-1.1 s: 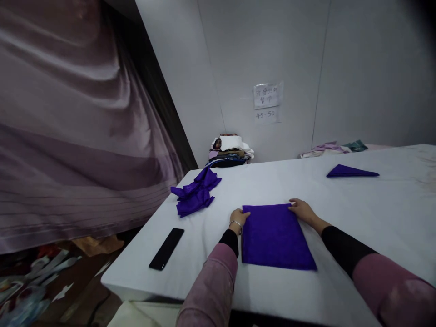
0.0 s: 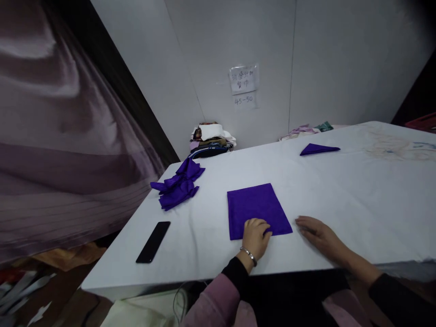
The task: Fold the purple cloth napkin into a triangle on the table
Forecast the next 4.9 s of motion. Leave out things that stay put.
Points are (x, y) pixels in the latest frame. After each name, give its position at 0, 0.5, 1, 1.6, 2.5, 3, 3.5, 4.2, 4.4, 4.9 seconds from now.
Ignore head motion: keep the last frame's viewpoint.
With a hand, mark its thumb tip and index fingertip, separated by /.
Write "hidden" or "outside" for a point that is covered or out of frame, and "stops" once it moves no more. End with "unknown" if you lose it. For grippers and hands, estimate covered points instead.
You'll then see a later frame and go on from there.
left hand: (270, 232)/(272, 227) (277, 227)/(280, 231) (275, 233)/(278, 234) (237, 235)/(241, 230) (236, 242)/(242, 241) (237, 242)/(241, 243) (238, 242)/(243, 241) (235, 239)/(242, 239) (232, 236)/(236, 233) (231, 221)/(230, 213)
right hand: (302, 229)/(295, 224) (296, 231)/(289, 226) (288, 231)/(281, 228) (254, 233)/(244, 223) (214, 219)/(209, 207) (216, 199)/(216, 189) (219, 183)/(222, 179) (229, 220)/(224, 209) (241, 196)/(238, 188) (249, 185)/(249, 186)

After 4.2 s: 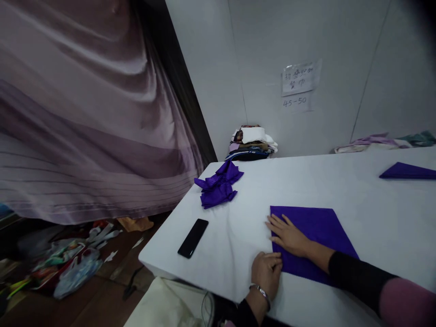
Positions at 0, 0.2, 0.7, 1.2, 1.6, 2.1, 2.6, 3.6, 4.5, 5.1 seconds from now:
purple cloth napkin: (311, 241) (313, 246) (310, 232) (308, 223) (307, 227) (306, 227) (305, 224) (300, 238) stops
left hand: (279, 265)/(288, 268) (275, 259)/(281, 257) (273, 239)/(272, 229) (273, 237)/(274, 237) (272, 240)/(274, 240) (272, 242)/(273, 242) (273, 236)/(272, 237) (283, 225)/(280, 210) (292, 216)/(283, 205) (294, 217)/(284, 205)
right hand: (271, 238)/(265, 223) (286, 212)/(282, 202) (297, 200)/(296, 202) (263, 216)/(259, 205) (261, 201)/(260, 191) (264, 188)/(265, 180) (304, 242)/(296, 228) (282, 221)/(279, 207) (301, 223)/(300, 208) (321, 224)/(322, 210)

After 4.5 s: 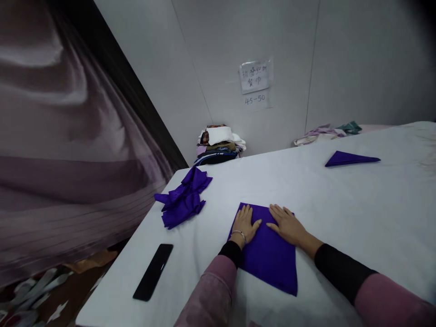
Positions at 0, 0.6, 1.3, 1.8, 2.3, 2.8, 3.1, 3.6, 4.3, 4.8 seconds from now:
purple cloth napkin: (267, 243) (267, 240) (269, 243) (270, 244) (268, 243) (267, 241) (266, 241) (265, 241) (263, 237) (263, 233)
left hand: (259, 220)/(252, 208) (261, 221)/(252, 208) (261, 220)/(252, 209) (256, 216)/(245, 206) (253, 216)/(243, 205) (251, 215)/(246, 202) (248, 222)/(241, 207) (232, 254)/(227, 237) (246, 267)/(253, 252) (268, 264)/(272, 263)
right hand: (267, 225)/(266, 209) (284, 223)/(285, 208) (267, 224)/(267, 210) (267, 226)/(268, 210) (258, 221)/(259, 206) (234, 215)/(235, 204) (236, 216)/(235, 205) (238, 210)/(238, 203) (295, 247)/(280, 239) (299, 267)/(282, 253)

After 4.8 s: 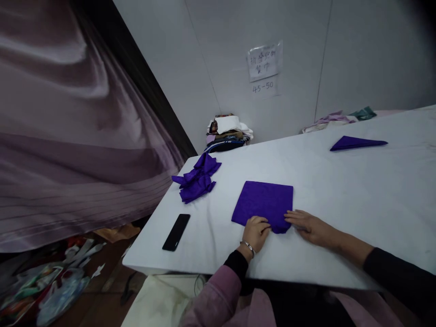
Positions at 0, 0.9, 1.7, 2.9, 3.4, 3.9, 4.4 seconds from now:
left hand: (270, 228)/(273, 227) (252, 213)/(251, 209) (245, 230)/(238, 218) (236, 236)/(235, 224) (235, 235)/(236, 225) (263, 200)/(262, 191) (269, 203)/(258, 192)
right hand: (297, 230)/(283, 220) (266, 200)/(264, 200) (262, 196)/(260, 191) (261, 192)/(259, 189) (259, 193)/(257, 189) (260, 193)/(256, 189) (288, 196)/(285, 191)

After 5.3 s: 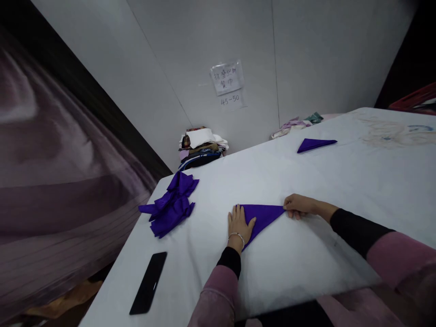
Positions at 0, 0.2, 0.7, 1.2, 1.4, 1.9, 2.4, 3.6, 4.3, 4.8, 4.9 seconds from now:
right hand: (284, 210)/(286, 212) (283, 209)/(288, 213) (288, 210)/(291, 211) (291, 205)/(290, 205) (290, 209)/(288, 206) (275, 205)/(273, 202) (256, 231)/(252, 209) (285, 208)/(285, 208) (248, 241)/(243, 217) (269, 210)/(265, 199) (258, 217)/(254, 204)

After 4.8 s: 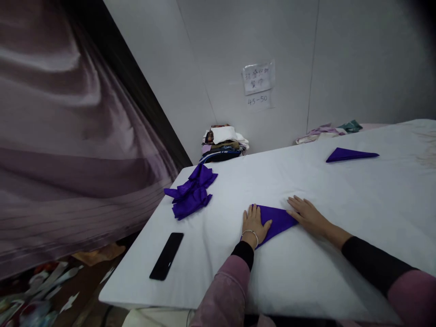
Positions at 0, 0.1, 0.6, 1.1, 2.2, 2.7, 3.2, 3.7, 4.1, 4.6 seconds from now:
left hand: (271, 220)/(260, 207) (270, 221)/(260, 207) (255, 213)/(250, 204) (247, 247)/(242, 233) (237, 251)/(234, 241) (241, 247)/(244, 245) (238, 246)/(243, 244) (240, 240)/(244, 237) (281, 223)/(269, 208) (283, 220)/(270, 205)
right hand: (286, 214)/(283, 203) (274, 219)/(271, 206) (264, 226)/(259, 211) (272, 224)/(272, 208) (272, 224)/(271, 208) (272, 223)/(272, 208) (271, 224)/(271, 208) (271, 224)/(270, 208) (274, 221)/(270, 209) (275, 222)/(268, 209)

